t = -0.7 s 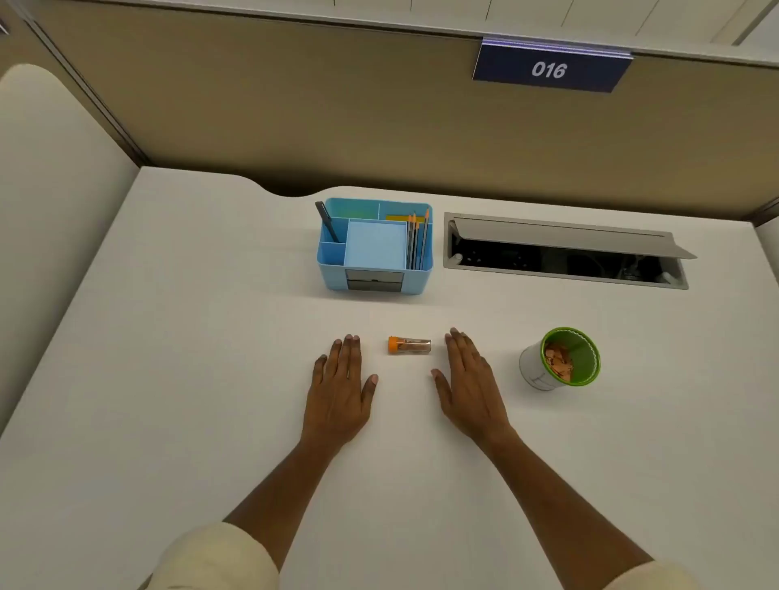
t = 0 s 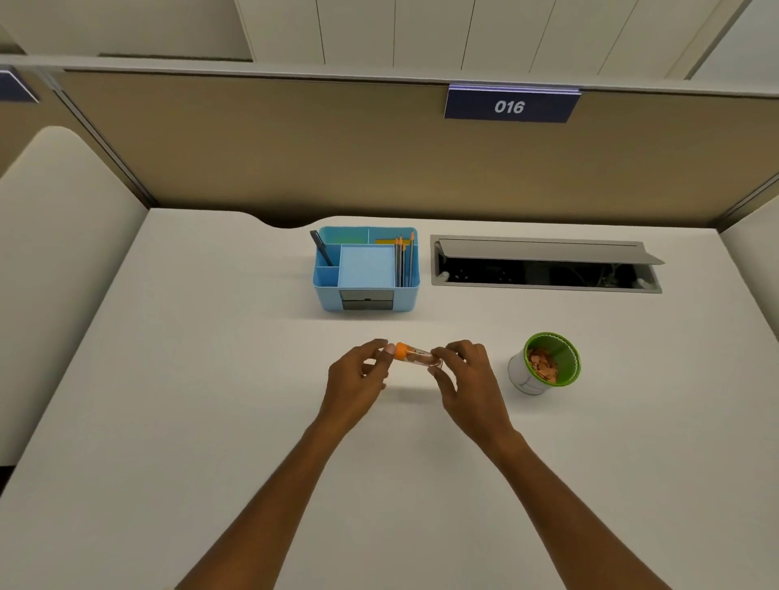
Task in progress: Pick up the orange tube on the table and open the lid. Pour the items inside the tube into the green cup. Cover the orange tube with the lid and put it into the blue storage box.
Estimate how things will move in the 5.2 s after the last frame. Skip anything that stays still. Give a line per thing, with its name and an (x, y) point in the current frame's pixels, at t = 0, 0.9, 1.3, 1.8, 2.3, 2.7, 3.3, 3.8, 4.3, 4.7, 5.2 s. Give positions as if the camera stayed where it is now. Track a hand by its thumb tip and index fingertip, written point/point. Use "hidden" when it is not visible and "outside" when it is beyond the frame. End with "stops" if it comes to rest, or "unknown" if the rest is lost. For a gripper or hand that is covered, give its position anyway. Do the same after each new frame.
clear plastic tube: (421, 356) (484, 397) (495, 414) (540, 379) (582, 369) (586, 365) (538, 386) (457, 386) (427, 392) (424, 386) (397, 337)
orange tube lid: (400, 352) (481, 385) (475, 384) (469, 383) (462, 393) (452, 389) (446, 381) (413, 383) (391, 391) (391, 386) (367, 340)
left hand: (389, 348)/(385, 339) (488, 383)/(492, 383) (495, 388)/(504, 402) (462, 377)/(470, 369) (452, 392)/(461, 379) (440, 386)/(448, 373) (436, 379)/(441, 363) (405, 382)/(410, 360) (385, 377)/(398, 374) (383, 375)/(396, 371) (361, 331)/(369, 324)
right hand: (435, 370)/(435, 354) (477, 403)/(472, 369) (488, 407)/(481, 382) (529, 390)/(528, 364) (579, 371)/(583, 358) (581, 373)/(588, 344) (533, 403)/(545, 376) (457, 396)/(458, 365) (423, 398)/(417, 369) (416, 396)/(411, 362) (418, 344)/(414, 318)

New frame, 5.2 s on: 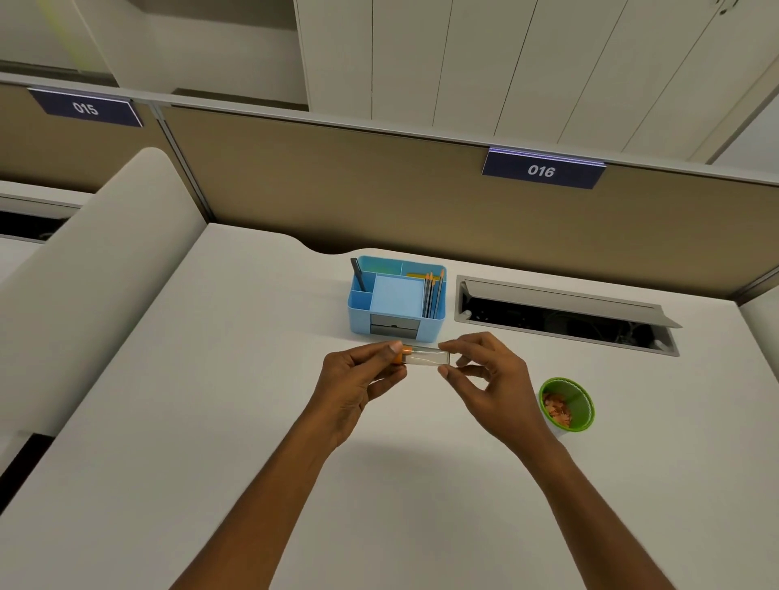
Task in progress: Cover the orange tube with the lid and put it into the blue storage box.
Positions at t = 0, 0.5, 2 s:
clear plastic tube: (427, 356) (422, 301) (401, 296)
orange tube lid: (400, 355) (400, 293) (382, 293)
left hand: (396, 347)/(402, 343) (355, 361)/(345, 344) (359, 372)/(340, 347)
right hand: (444, 367)/(442, 342) (436, 311)/(440, 297) (422, 301)/(427, 284)

